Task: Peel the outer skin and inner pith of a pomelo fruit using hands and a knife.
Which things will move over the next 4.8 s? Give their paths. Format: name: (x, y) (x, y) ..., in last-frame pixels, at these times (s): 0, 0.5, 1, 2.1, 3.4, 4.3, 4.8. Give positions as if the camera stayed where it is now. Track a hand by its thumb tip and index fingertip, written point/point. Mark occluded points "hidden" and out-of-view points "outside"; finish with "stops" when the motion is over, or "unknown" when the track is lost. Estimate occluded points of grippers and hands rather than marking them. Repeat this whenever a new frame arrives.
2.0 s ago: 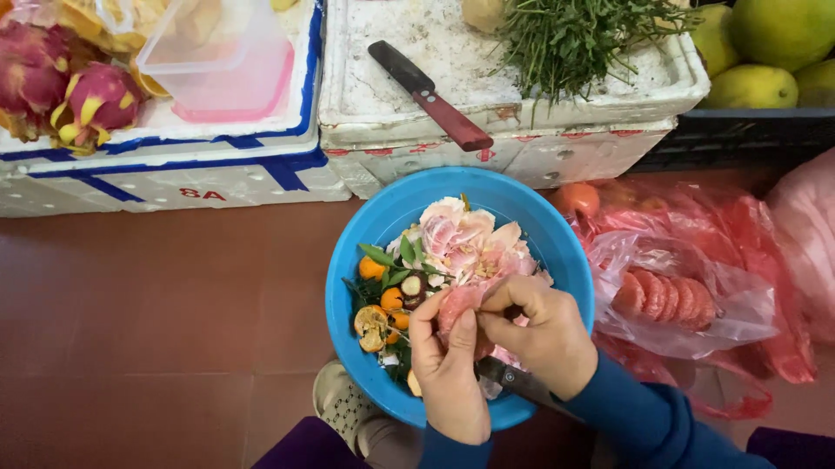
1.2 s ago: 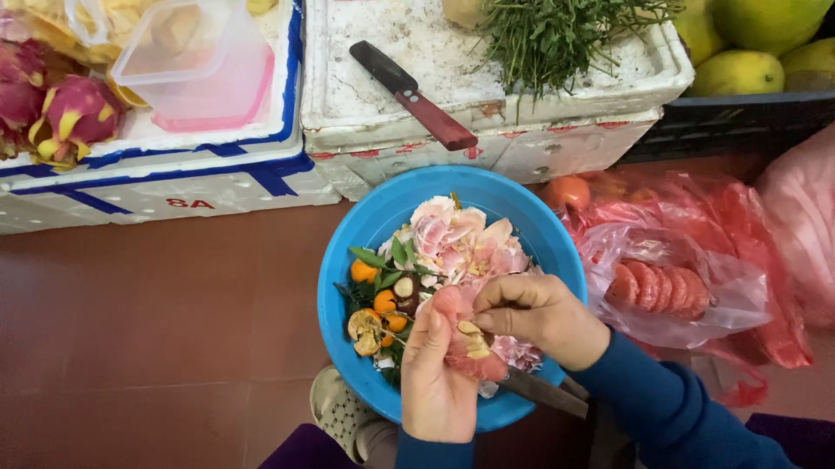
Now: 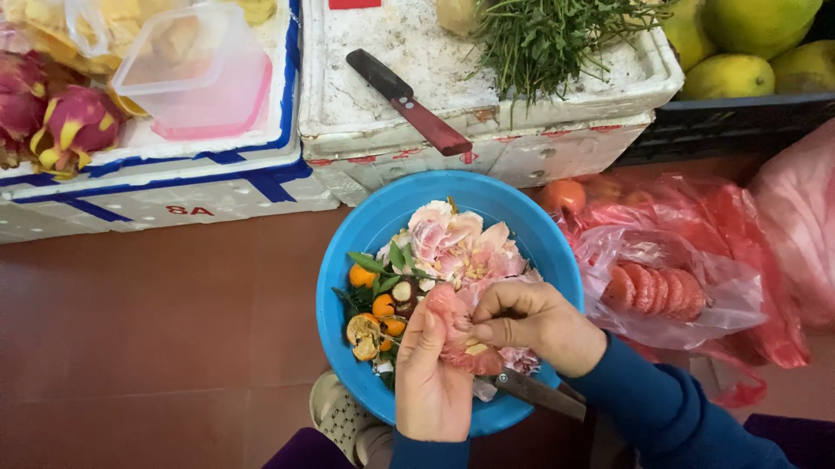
pink pomelo segment: (459, 331) (440, 318) (447, 323) (459, 322) (448, 347) (456, 343) (444, 357)
left hand: (425, 317)/(439, 292) (431, 318)/(423, 296) (426, 318)/(426, 295) (426, 319)/(424, 291) (405, 315)/(424, 299) (424, 320)/(441, 310) (409, 314)/(431, 315)
right hand: (480, 334)/(483, 331) (464, 335)/(472, 318) (476, 340)/(477, 321) (491, 319)/(496, 288) (509, 318)/(503, 305) (487, 390)/(473, 376) (513, 329)/(505, 336)

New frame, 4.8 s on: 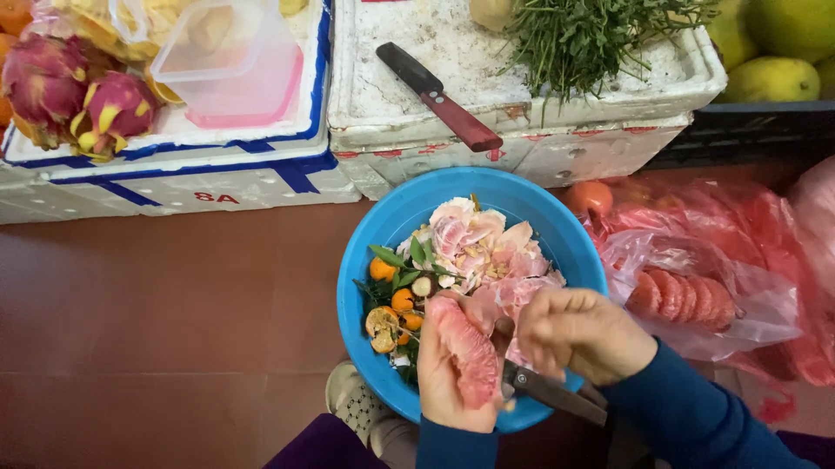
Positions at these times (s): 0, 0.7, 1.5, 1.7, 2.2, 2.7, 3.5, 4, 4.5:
pink pomelo segment: (467, 352) (472, 315) (444, 322) (446, 318) (452, 311) (466, 298) (445, 330) (439, 331) (417, 328)
dark knife with brown handle: (548, 392) (548, 392) (548, 392) (509, 386) (549, 401) outside outside hidden hidden
left hand: (433, 307)/(455, 309) (417, 313)/(459, 288) (396, 306)/(424, 286) (400, 303)/(425, 282) (422, 289)/(439, 265) (405, 291)/(450, 253) (373, 326)/(422, 287) (368, 338)/(400, 289) (374, 349)/(415, 294)
right hand: (537, 328)/(528, 334) (501, 343)/(491, 308) (517, 355)/(514, 327) (520, 376)/(497, 339) (582, 347)/(558, 297) (597, 357)/(580, 272) (531, 419)/(515, 318) (517, 425)/(495, 331) (516, 420)/(499, 333)

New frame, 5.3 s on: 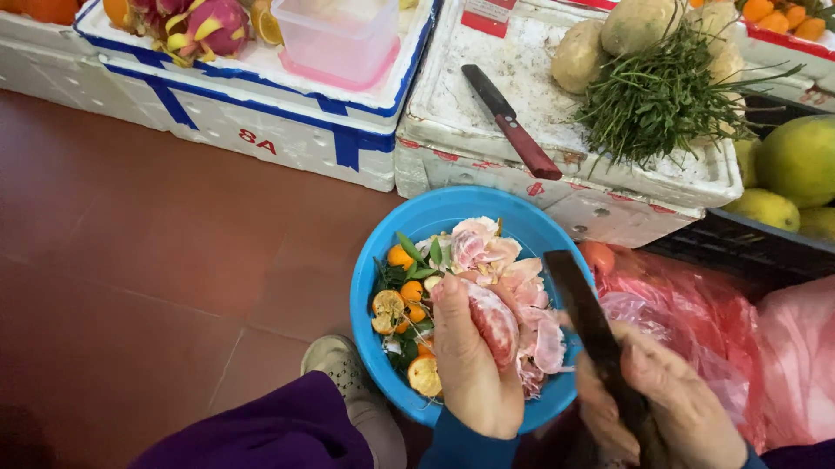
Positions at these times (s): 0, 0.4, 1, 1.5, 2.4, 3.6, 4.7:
pink pomelo segment: (492, 323) (481, 311) (454, 303) (500, 321) (477, 303) (494, 321) (504, 342)
dark knife with brown handle: (608, 361) (537, 393) (527, 373) (626, 357) (533, 373) (551, 386) (555, 369)
left hand: (442, 286)/(471, 264) (434, 292)/(447, 266) (448, 309)/(460, 289) (450, 290)/(483, 270) (433, 317)/(477, 289) (440, 318)/(484, 291) (448, 313)/(503, 303)
right hand: (629, 358)/(556, 334) (533, 434)/(545, 340) (530, 415)/(531, 339) (641, 355)/(586, 318) (529, 419)/(534, 328) (553, 425)/(526, 332) (566, 397)/(539, 360)

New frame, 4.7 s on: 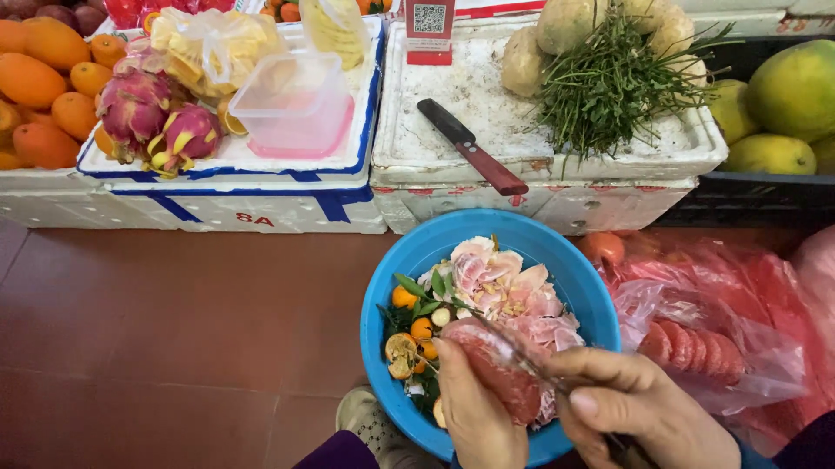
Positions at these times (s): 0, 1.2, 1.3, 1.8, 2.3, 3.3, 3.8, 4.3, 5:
pink pomelo segment: (496, 367) (465, 353) (465, 354) (464, 361) (472, 357) (472, 347) (482, 349) (478, 348) (491, 360)
dark knife with brown handle: (555, 384) (546, 436) (545, 434) (534, 435) (524, 425) (526, 414) (536, 409) (538, 419) (543, 392)
left hand: (434, 350)/(490, 327) (418, 333)/(458, 322) (418, 335)/(459, 322) (422, 335)/(461, 322) (426, 330)/(486, 342) (413, 344)/(452, 322) (433, 331)/(480, 330) (421, 335)/(464, 324) (430, 333)/(484, 331)
right hand: (574, 411)/(543, 375) outside/(537, 380) outside/(534, 377) outside/(525, 387) (554, 444)/(526, 368) (535, 450)/(500, 372) (568, 435)/(518, 370) (538, 452)/(505, 367) (571, 431)/(541, 376)

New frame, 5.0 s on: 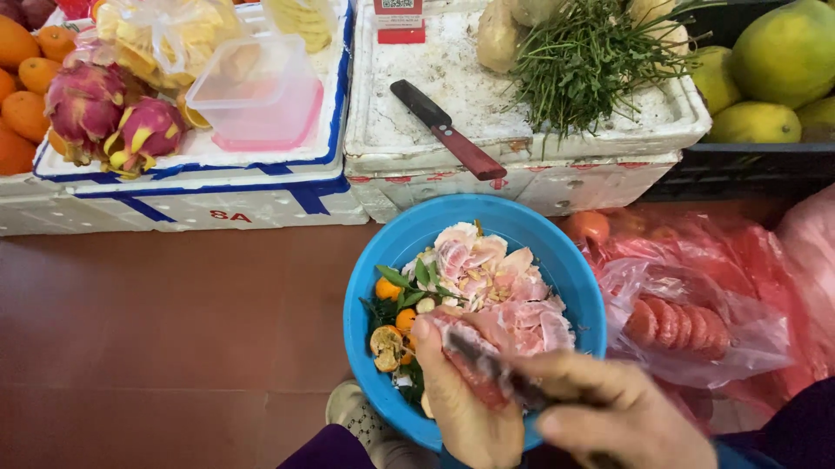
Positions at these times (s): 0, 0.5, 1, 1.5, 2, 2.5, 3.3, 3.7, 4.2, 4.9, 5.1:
pink pomelo segment: (471, 357) (460, 349) (453, 352) (449, 347) (475, 372) (466, 363) (461, 340) (477, 365) (496, 354) (495, 348) (488, 343)
dark knife with brown handle: (524, 388) (544, 438) (540, 437) (516, 414) (616, 372) (584, 384) (525, 408) (609, 378) (596, 413) (555, 426) (548, 416)
left hand: (407, 332)/(463, 327) (400, 332)/(453, 323) (396, 345)/(439, 320) (402, 352)/(441, 328) (430, 331)/(475, 327) (418, 324)/(467, 333) (419, 344)/(464, 334) (425, 329)/(484, 340) (423, 325)/(476, 302) (431, 334)/(493, 307) (435, 337)/(491, 302)
right hand: (555, 428)/(522, 371) outside/(547, 378) outside/(530, 375) (526, 456)/(510, 369) (613, 388)/(559, 345) (609, 415)/(573, 360) (531, 451)/(522, 366) (607, 392)/(569, 346) (616, 412)/(572, 347) (566, 462)/(537, 362) (557, 460)/(537, 370)

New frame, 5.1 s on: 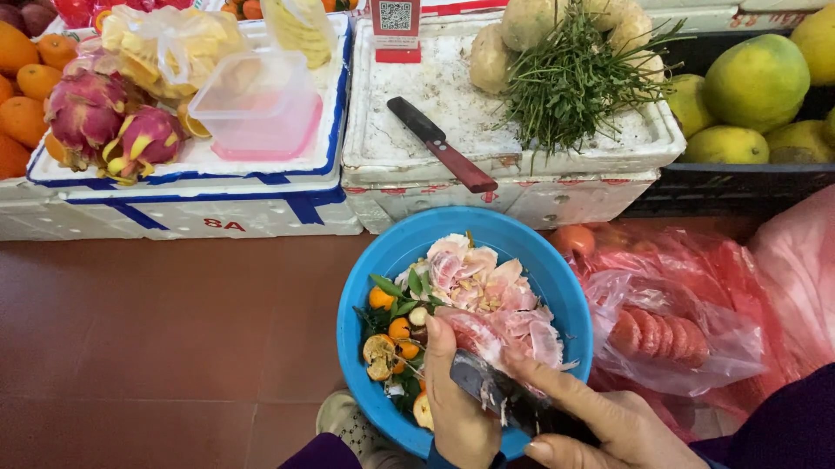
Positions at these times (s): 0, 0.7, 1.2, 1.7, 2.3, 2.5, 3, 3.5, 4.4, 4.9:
pink pomelo segment: (476, 339) (483, 336) (493, 361) (485, 341) (475, 335) (478, 339) (499, 365) (491, 358) (494, 371) (485, 364)
dark knife with brown handle: (532, 410) (519, 392) (545, 391) (532, 401) (519, 392) (519, 390) (559, 380) (532, 395) (573, 381) (549, 393)
left hand: (427, 332)/(480, 301) (478, 360)/(447, 325) (435, 322)/(499, 324) (438, 342)/(486, 326) (452, 353)/(467, 326) (440, 353)/(480, 332) (436, 326)/(484, 304) (431, 339)/(470, 326) (442, 320)/(496, 309) (427, 335)/(473, 317)
right hand: (541, 451)/(522, 367) (524, 437)/(524, 360) (563, 415)/(538, 363) (540, 433)/(517, 354) (523, 432)/(518, 353) (518, 428)/(518, 353) (582, 368)/(517, 354) (538, 429)/(512, 357) (599, 371)/(534, 372) (585, 405)/(525, 360)

